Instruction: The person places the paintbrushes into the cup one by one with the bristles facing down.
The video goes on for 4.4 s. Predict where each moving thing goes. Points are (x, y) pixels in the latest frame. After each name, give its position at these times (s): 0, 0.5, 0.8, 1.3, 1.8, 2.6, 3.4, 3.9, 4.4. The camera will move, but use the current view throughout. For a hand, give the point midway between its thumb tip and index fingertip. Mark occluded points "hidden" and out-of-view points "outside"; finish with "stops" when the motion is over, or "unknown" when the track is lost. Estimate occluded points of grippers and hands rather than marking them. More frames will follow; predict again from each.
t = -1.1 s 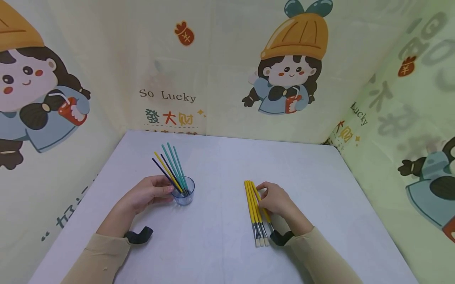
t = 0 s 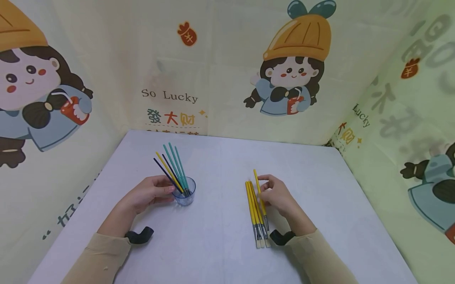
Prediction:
yellow flat paintbrush: (262, 202) (257, 196) (251, 192) (246, 187) (242, 178) (227, 167) (207, 158) (196, 163) (185, 167)
right hand: (259, 188) (255, 181) (250, 177) (247, 172) (246, 163) (233, 151) (212, 143) (197, 150) (192, 158)

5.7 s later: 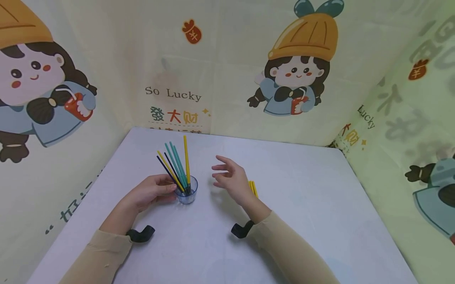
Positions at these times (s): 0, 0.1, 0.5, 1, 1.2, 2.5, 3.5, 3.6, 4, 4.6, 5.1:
yellow flat paintbrush: (255, 190) (255, 190) (255, 190) (255, 190) (255, 190) (255, 190) (261, 213) stops
right hand: (213, 166) (216, 167) (223, 169) (234, 173) (240, 175) (260, 182) (258, 198) stops

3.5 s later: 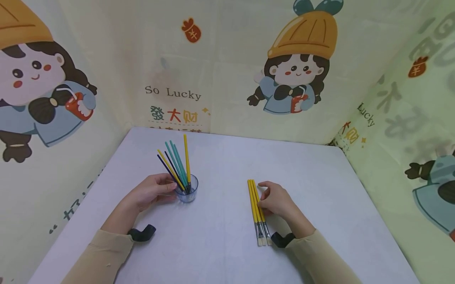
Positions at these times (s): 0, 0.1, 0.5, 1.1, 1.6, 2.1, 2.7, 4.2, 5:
yellow flat paintbrush: (261, 211) (261, 211) (261, 211) (262, 211) (262, 208) (258, 202) (250, 191) (226, 159) (210, 157)
right hand: (258, 196) (258, 197) (259, 198) (258, 198) (258, 196) (255, 188) (251, 175) (230, 145) (215, 143)

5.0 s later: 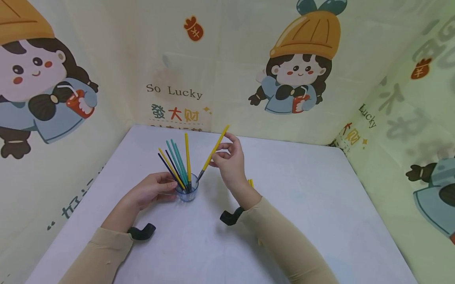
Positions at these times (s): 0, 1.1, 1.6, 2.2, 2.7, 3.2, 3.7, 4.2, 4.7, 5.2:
yellow flat paintbrush: (210, 156) (197, 164) stops
right hand: (217, 143) (202, 153) (205, 155) (211, 157) (219, 159) (226, 163) (236, 168) (247, 171) (256, 176) (257, 184)

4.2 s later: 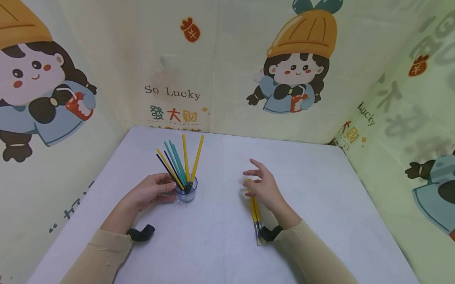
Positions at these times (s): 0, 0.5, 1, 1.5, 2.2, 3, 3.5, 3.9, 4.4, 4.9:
yellow flat paintbrush: (257, 211) (257, 211) (257, 211) (257, 211) (258, 211) (260, 211) (260, 209) (256, 203) (248, 193) (237, 183)
right hand: (246, 171) (255, 175) (256, 183) (254, 192) (255, 195) (256, 195) (255, 194) (252, 187) (249, 174) (241, 166)

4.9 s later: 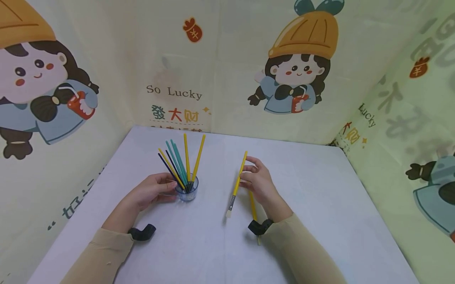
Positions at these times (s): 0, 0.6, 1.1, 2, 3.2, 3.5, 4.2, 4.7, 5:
yellow flat paintbrush: (237, 183) (227, 172) (216, 163) (202, 166) stops
right hand: (241, 166) (236, 156) (226, 148) (208, 154) (208, 160) (212, 161) (223, 165) (233, 167) (237, 170)

